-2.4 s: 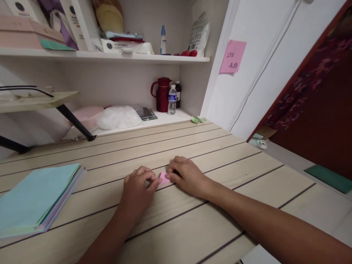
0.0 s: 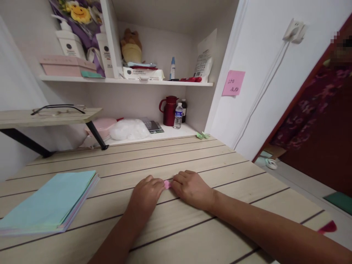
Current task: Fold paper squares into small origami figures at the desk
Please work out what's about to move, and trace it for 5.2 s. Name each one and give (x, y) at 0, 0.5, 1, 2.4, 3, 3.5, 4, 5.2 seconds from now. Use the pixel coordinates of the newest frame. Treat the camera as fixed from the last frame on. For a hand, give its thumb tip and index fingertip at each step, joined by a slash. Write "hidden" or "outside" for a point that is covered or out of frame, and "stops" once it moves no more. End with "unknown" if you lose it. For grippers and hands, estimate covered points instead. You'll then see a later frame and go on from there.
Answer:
pink origami paper: (167, 184) (162, 178) (174, 158) (177, 166) (177, 166) (179, 170) (178, 168) (175, 170)
left hand: (164, 189)/(165, 190) (156, 177)/(157, 182) (172, 158)/(168, 154) (172, 161)/(171, 179) (171, 163)/(169, 180) (176, 163)/(175, 176) (174, 162)/(180, 164) (175, 165)/(175, 161)
right hand: (174, 187)/(176, 190) (165, 174)/(163, 178) (176, 155)/(176, 165) (178, 157)/(171, 159) (179, 159)/(173, 160) (177, 171)/(171, 163) (178, 165)/(178, 166) (176, 168)/(173, 165)

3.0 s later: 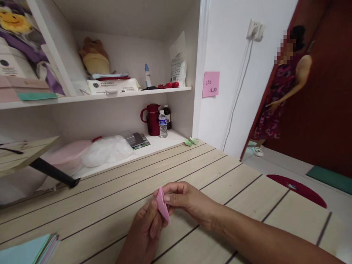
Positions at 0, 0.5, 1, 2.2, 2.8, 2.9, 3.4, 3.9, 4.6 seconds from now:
pink origami paper: (163, 205) (168, 206) (165, 206) (163, 207) (156, 200) (156, 200) (155, 201) (155, 198) (159, 196)
left hand: (156, 200)/(156, 226) (162, 199)/(164, 215) (158, 198)/(168, 195) (162, 201)/(163, 190) (155, 198)/(151, 186) (155, 197)/(151, 185) (157, 197)/(155, 188) (153, 196)/(153, 189) (160, 201)/(160, 211)
right hand: (163, 200)/(157, 199) (165, 208)/(157, 198) (165, 202)/(165, 205) (164, 203)/(159, 202) (166, 187)/(163, 207) (165, 192)/(163, 215) (158, 204)/(161, 218) (158, 200)/(163, 215) (159, 202)/(165, 193)

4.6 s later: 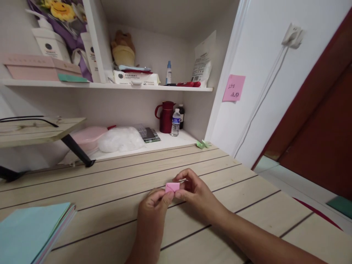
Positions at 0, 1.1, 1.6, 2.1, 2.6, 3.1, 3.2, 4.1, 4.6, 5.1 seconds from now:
pink origami paper: (173, 188) (178, 180) (176, 182) (171, 187) (174, 186) (174, 187) (174, 189) (170, 187) stops
left hand: (174, 193)/(173, 202) (165, 187)/(164, 187) (166, 187)/(169, 191) (164, 184)/(161, 207) (169, 186)/(165, 209) (171, 189)/(168, 204) (169, 188)/(168, 204) (171, 189)/(171, 183) (169, 185)/(173, 184) (171, 189)/(173, 187)
right hand: (174, 193)/(178, 186) (180, 178)/(181, 185) (179, 179)/(180, 186) (178, 185)/(175, 188) (185, 185)/(174, 184) (183, 187)/(173, 186) (181, 188)/(172, 185) (178, 188)/(172, 186) (181, 187)/(173, 186) (181, 189)/(171, 184)

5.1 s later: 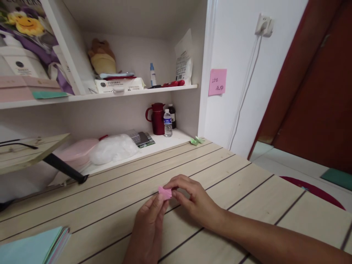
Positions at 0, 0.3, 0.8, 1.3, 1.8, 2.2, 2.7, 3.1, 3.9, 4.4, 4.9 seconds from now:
pink origami paper: (165, 193) (161, 190) (165, 194) (164, 197) (164, 198) (166, 202) (165, 203) (167, 200) (170, 201) stops
left hand: (165, 194)/(168, 192) (160, 193)/(162, 191) (164, 195)/(168, 192) (163, 194)/(167, 190) (163, 195)/(166, 195) (164, 194)/(169, 192) (163, 194)/(169, 194) (164, 193)/(168, 194) (167, 201)/(170, 203) (167, 201)/(170, 204) (169, 204)/(171, 209)
right hand: (176, 193)/(164, 189) (172, 199)/(164, 178) (172, 201)/(164, 185) (171, 203)/(163, 190) (169, 207)/(161, 191) (167, 206)/(164, 197) (168, 202)/(169, 203) (171, 196)/(172, 202) (172, 198)/(172, 199) (174, 201)/(170, 195) (177, 199)/(174, 201)

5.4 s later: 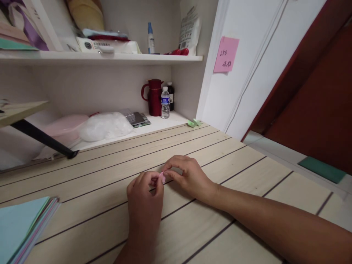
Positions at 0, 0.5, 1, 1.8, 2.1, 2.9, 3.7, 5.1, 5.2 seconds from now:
left hand: (160, 177)/(162, 180) (162, 176)/(164, 180) (160, 175)/(163, 177) (155, 173)/(153, 171) (160, 175)/(159, 176) (158, 176)/(160, 178) (153, 174)/(153, 176) (159, 182)/(160, 184) (159, 182)/(160, 184)
right hand: (166, 172)/(165, 178) (167, 172)/(165, 179) (163, 174)/(164, 177) (165, 169)/(165, 173) (164, 171)/(164, 175) (161, 173)/(161, 171) (164, 167)/(169, 165) (165, 173)/(168, 172) (166, 172)/(169, 172)

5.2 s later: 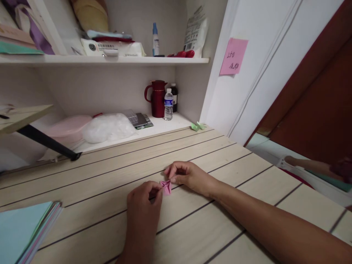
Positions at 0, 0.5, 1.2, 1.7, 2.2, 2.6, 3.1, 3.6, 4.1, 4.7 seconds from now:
left hand: (161, 190)/(163, 192) (161, 191)/(164, 190) (161, 192)/(164, 194) (162, 191)/(162, 193) (163, 190)/(163, 189) (161, 192)/(164, 190) (164, 191)/(163, 185) (160, 185)/(163, 187) (157, 181)/(158, 181) (164, 184)/(163, 182)
right hand: (169, 181)/(172, 181) (173, 184)/(169, 183) (171, 193)/(168, 190) (171, 188)/(167, 189) (171, 187)/(168, 189) (169, 190)/(167, 189) (166, 186)/(166, 188) (167, 183)/(166, 186) (166, 182)/(167, 184) (166, 183)/(165, 183)

